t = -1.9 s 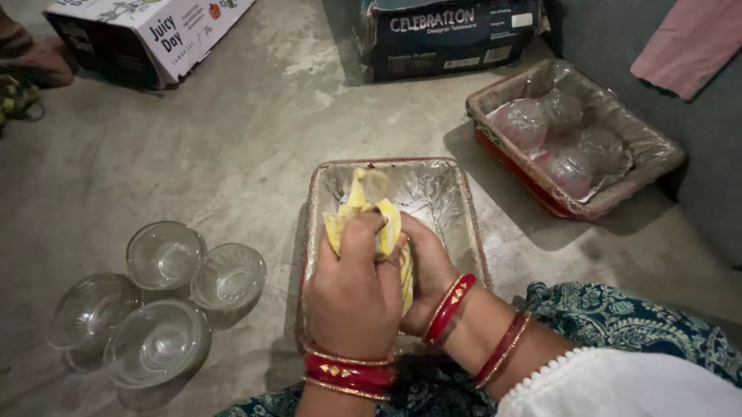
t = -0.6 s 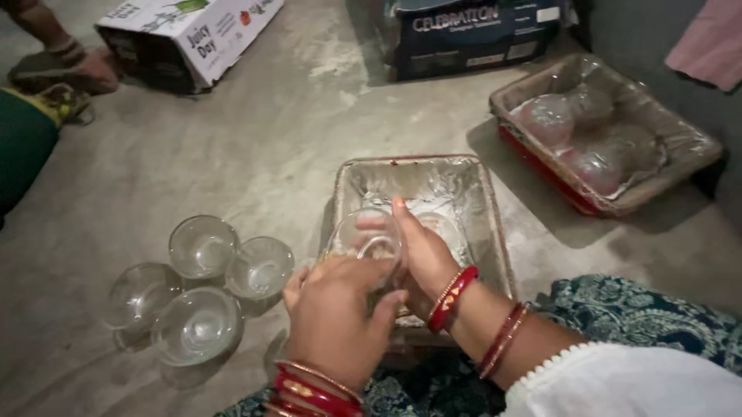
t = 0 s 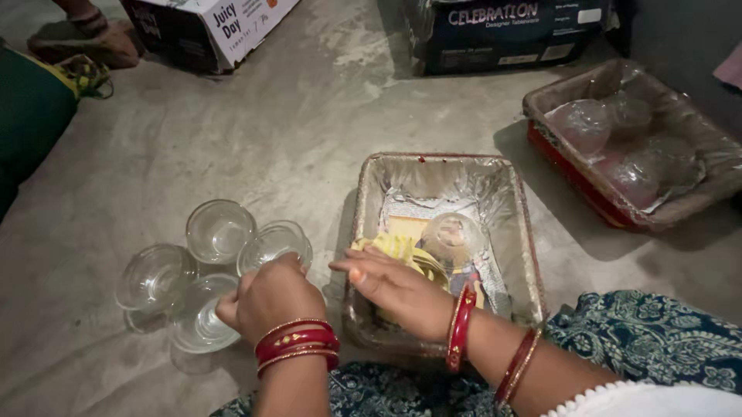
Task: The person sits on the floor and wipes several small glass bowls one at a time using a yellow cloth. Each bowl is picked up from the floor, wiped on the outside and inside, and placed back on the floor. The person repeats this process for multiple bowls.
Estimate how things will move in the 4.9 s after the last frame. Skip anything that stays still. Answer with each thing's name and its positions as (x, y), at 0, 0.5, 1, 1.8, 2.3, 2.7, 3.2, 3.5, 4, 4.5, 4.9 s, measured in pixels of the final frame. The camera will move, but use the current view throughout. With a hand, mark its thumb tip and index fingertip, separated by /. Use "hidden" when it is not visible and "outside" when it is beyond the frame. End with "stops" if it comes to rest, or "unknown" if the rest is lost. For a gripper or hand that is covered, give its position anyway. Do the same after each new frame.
yellow cloth: (397, 251) (414, 249) (414, 249) (423, 239) (411, 256) (414, 246) (397, 222) (431, 259) (394, 248) (436, 228) (391, 224)
small clear glass bowl: (452, 240) (452, 240) hidden hidden (453, 207) (448, 248) hidden hidden hidden hidden (433, 246)
left hand: (294, 279)/(299, 269) (293, 283)/(299, 269) (411, 253)/(399, 223) (405, 251)/(395, 235) (414, 290)/(410, 277) (402, 240)/(397, 222) (414, 258)/(421, 244) (453, 268)/(449, 247) (410, 251)/(393, 247) (495, 257)/(457, 236) (408, 231)/(399, 225)
right hand: (353, 275)/(333, 263) (368, 293)/(364, 275) (439, 234)/(433, 229) (448, 241)/(433, 214) (452, 230)/(454, 180) (456, 223)/(433, 217) (436, 222)/(411, 236) (444, 222)/(415, 229) (409, 242)/(402, 232) (431, 202)/(408, 227) (442, 197)/(414, 205)

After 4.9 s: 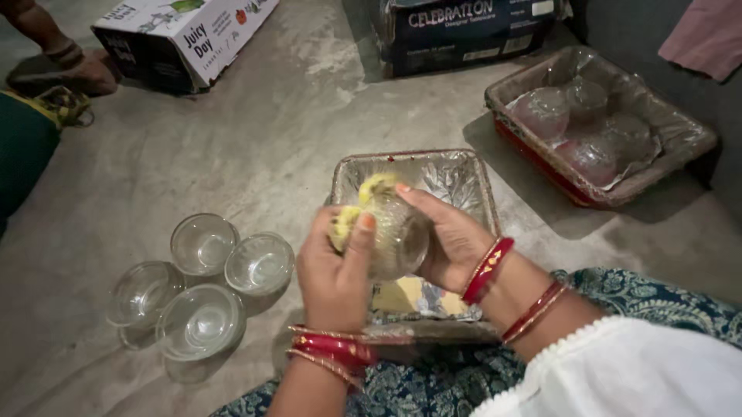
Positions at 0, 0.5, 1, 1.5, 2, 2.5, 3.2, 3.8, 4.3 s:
yellow cloth: (351, 218) (354, 216) (339, 232) (318, 285) (346, 231) (353, 214) (332, 206) (315, 210) (333, 284)
small clear glass bowl: (392, 234) (383, 246) (375, 257) (347, 271) hidden hidden hidden (369, 229) (367, 279)
left hand: (368, 223)/(362, 219) (393, 216)/(379, 197) (347, 208)/(350, 208) (309, 211)/(324, 226) (350, 213)/(348, 216) (379, 220)/(370, 217) (393, 228)/(373, 190) (355, 227)/(338, 198) (333, 212)/(346, 231)
right hand: (402, 188)/(379, 199) (383, 230)/(361, 234) (368, 267)/(347, 248) (371, 304)/(332, 272) (371, 290)/(353, 279) (374, 273)/(363, 267) (387, 223)/(366, 214) (405, 220)/(381, 219) (376, 263)/(355, 266)

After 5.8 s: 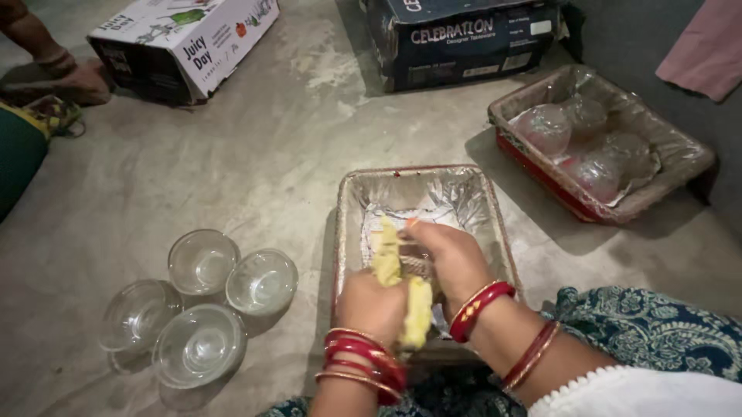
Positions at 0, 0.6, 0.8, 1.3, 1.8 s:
yellow cloth: (400, 284) (393, 260) (394, 256) (396, 247) (393, 266)
small clear glass bowl: (413, 262) (436, 207) (441, 202) (447, 202) (441, 223)
left hand: (405, 274)/(402, 277) (390, 244)/(380, 234) (392, 247)/(379, 242) (395, 242)/(379, 230) (390, 258)/(362, 240)
right hand: (419, 223)/(407, 234) (416, 240)/(427, 187) (438, 233)/(429, 184) (436, 236)/(438, 193) (453, 239)/(444, 195)

